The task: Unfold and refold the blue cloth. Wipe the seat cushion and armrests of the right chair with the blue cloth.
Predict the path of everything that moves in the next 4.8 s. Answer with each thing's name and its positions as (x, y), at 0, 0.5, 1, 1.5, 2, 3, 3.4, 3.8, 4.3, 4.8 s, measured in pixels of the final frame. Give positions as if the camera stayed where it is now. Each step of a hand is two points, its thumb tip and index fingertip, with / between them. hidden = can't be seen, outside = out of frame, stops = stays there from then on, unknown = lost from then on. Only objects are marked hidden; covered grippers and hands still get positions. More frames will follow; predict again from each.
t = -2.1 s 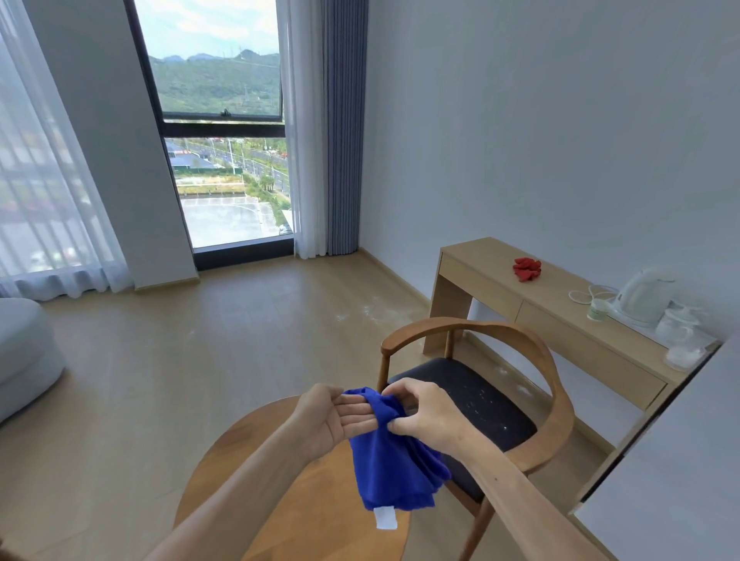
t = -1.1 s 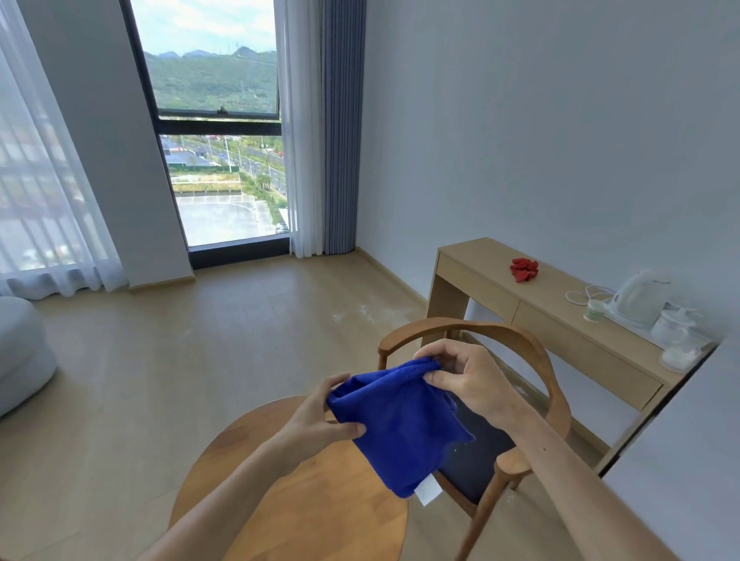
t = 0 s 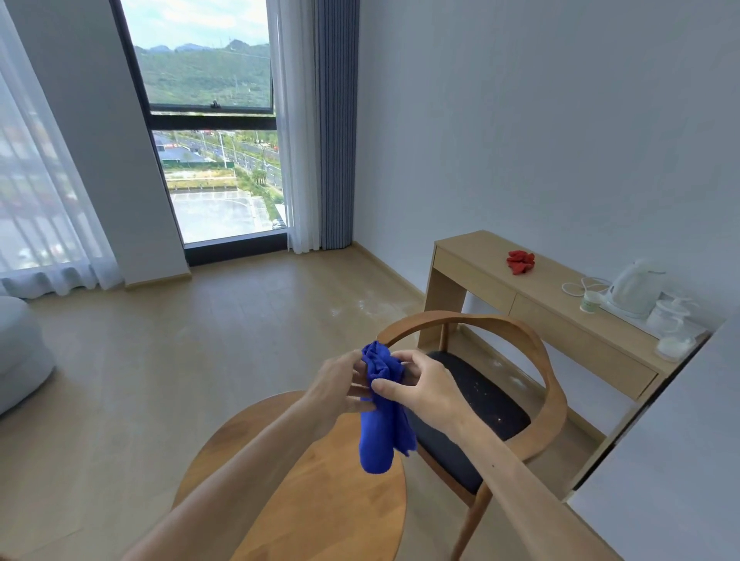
blue cloth: (383, 411) (402, 429) (494, 416) (569, 385) (520, 347) (470, 360) (414, 360) (417, 367) (442, 395) (419, 367)
left hand: (366, 363)/(381, 373) (405, 391)/(400, 373) (486, 371)/(478, 362) (484, 377)/(472, 369) (460, 368)/(442, 361) (433, 380)/(416, 381) (411, 392)/(395, 386) (410, 396)/(395, 387) stops
right hand: (373, 382)/(384, 355) (421, 388)/(414, 361) (493, 415)/(491, 389) (568, 386)/(562, 373) (528, 348)/(515, 341) (480, 357)/(467, 357) (425, 360)/(412, 356) (423, 378)/(407, 369) (450, 398)/(439, 396) (421, 364)/(410, 362)

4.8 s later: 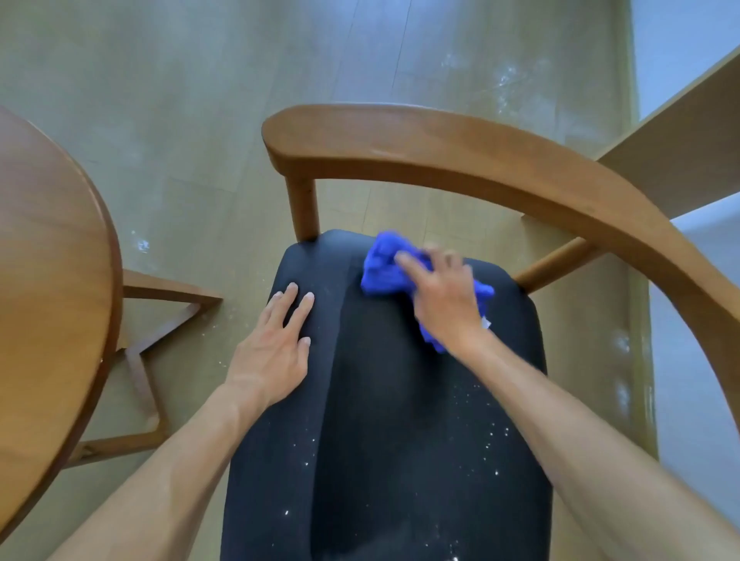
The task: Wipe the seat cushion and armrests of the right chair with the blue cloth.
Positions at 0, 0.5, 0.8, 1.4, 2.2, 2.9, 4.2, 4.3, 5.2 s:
blue cloth: (410, 283) (364, 516) (355, 254) (341, 342) (477, 285) (523, 321) (402, 443) (327, 480) outside
left hand: (305, 329)/(305, 284) (280, 324)/(303, 288) (263, 321)/(285, 282) (260, 317)/(283, 282) (352, 413)/(343, 326) (350, 417)/(343, 330) (324, 401)/(331, 351) (292, 390)/(322, 353) (308, 451)/(327, 380)
right hand: (420, 281)/(398, 254) (387, 452)/(390, 461) (360, 247)/(346, 219) (367, 338)/(332, 335) (493, 301)/(464, 274) (536, 333)/(522, 292) (412, 464)/(378, 434) (337, 491)/(304, 464) outside

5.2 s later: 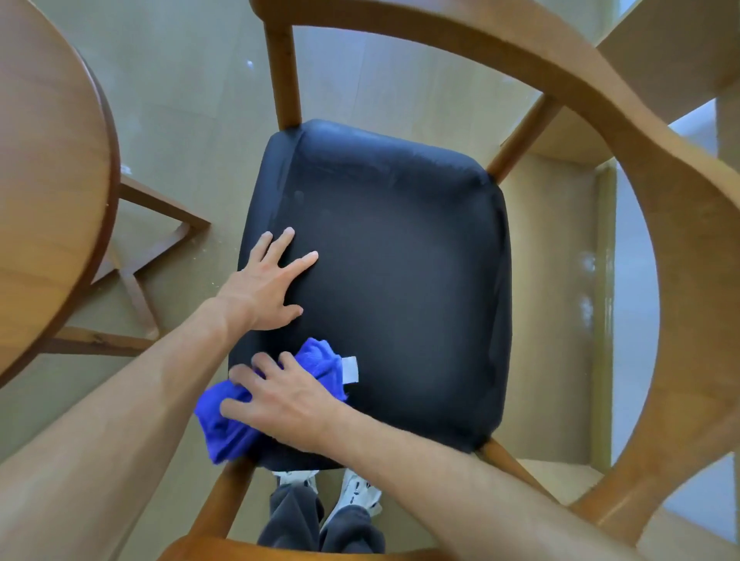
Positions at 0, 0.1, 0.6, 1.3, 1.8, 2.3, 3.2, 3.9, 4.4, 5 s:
blue cloth: (272, 396) (265, 385) (466, 327) (422, 200) (359, 261) (357, 257) (331, 300) (272, 392) (365, 128) (350, 374)
left hand: (298, 306)/(313, 247) (294, 300)/(312, 248) (299, 315)/(311, 249) (302, 311)/(313, 247) (312, 274)/(325, 210) (331, 269)/(360, 229) (310, 302)/(334, 267) (273, 419)/(266, 385) (362, 126)/(366, 94) (350, 384)/(365, 365)
right hand: (273, 410)/(253, 416) (269, 406)/(246, 406) (493, 326)/(459, 328) (427, 202)/(420, 176) (445, 237)/(446, 218) (441, 269)/(452, 242) (443, 266)/(455, 237) stops

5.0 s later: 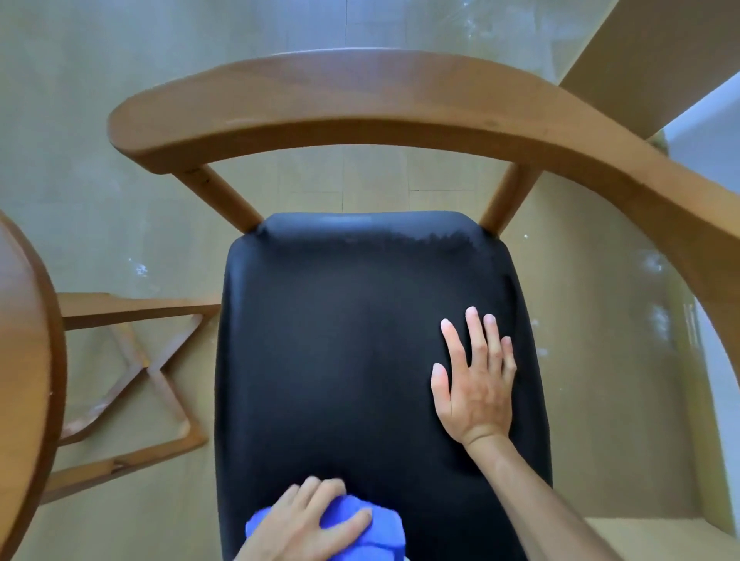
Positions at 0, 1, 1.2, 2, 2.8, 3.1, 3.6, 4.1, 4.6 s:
blue cloth: (341, 532) (373, 355) (374, 286) (389, 362) (470, 388) (482, 372) (508, 310) (309, 285) (478, 374)
left hand: (344, 543)/(358, 519) (357, 352)/(380, 309) (356, 293)/(368, 261) (390, 373)/(397, 316) (312, 455)/(265, 369) stops
right hand: (441, 360)/(451, 318) (443, 361)/(452, 320) (442, 359)/(450, 319) (437, 356)/(431, 322) (468, 396)/(441, 353) (471, 378)/(474, 331) (495, 295)/(516, 264) (292, 285)/(304, 248) (463, 358)/(485, 325)

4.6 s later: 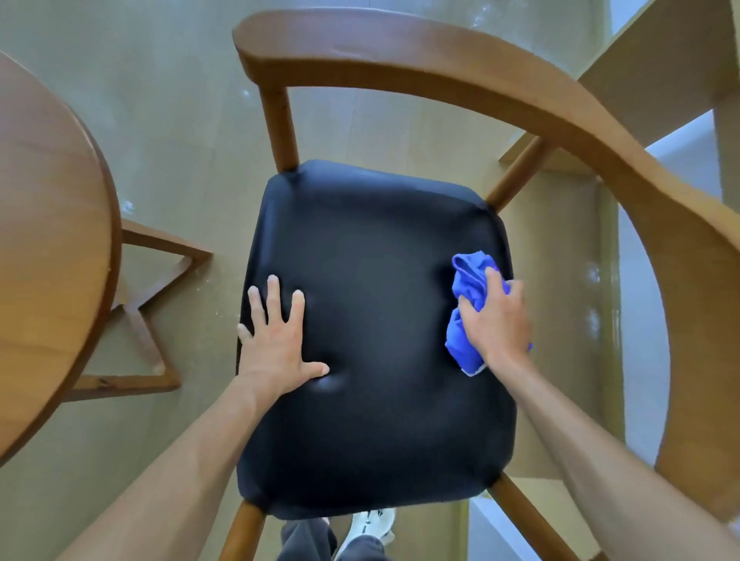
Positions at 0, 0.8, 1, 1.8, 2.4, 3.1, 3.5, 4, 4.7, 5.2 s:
blue cloth: (476, 312) (514, 500) outside outside outside outside outside outside outside outside
left hand: (328, 366)/(295, 290) (306, 438)/(279, 370) (269, 483)/(244, 410) outside outside outside outside outside outside/(334, 552) outside/(327, 547)
right hand: (466, 298)/(486, 275) (491, 478)/(512, 401) outside/(605, 524) outside outside/(583, 537) outside/(579, 537) outside/(583, 542) outside/(580, 542) outside outside

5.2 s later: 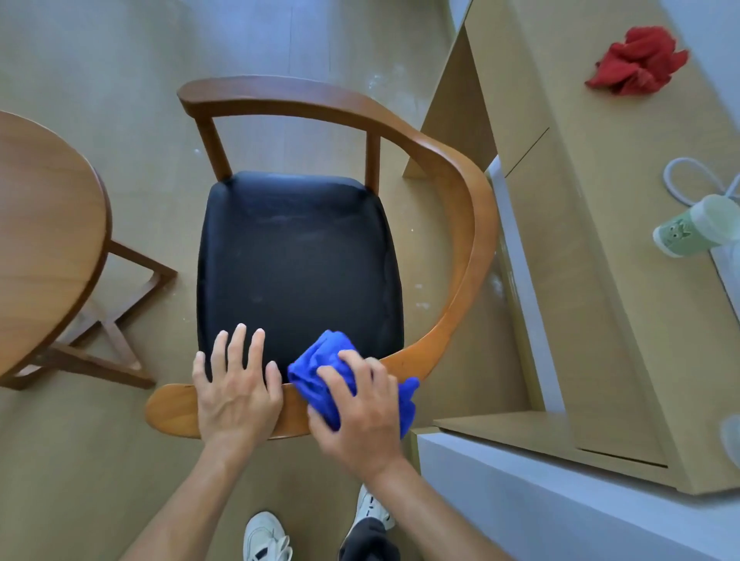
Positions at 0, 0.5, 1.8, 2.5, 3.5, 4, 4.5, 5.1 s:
blue cloth: (345, 382) (453, 313) (467, 166) (344, 100) (302, 102) (345, 108) (205, 105) (381, 117)
left hand: (265, 365)/(251, 342) (258, 366)/(250, 337) (451, 337)/(429, 316) (335, 113)/(324, 97) (311, 102)/(311, 77) (366, 99)/(356, 82) (205, 79)/(191, 63) (397, 109)/(393, 102)
right hand: (315, 400)/(325, 372) (439, 323)/(444, 295) (448, 146)/(464, 127) (320, 98)/(332, 68) (414, 111)/(415, 145) (411, 106)/(412, 145) (410, 104)/(411, 141) (411, 112)/(416, 141)

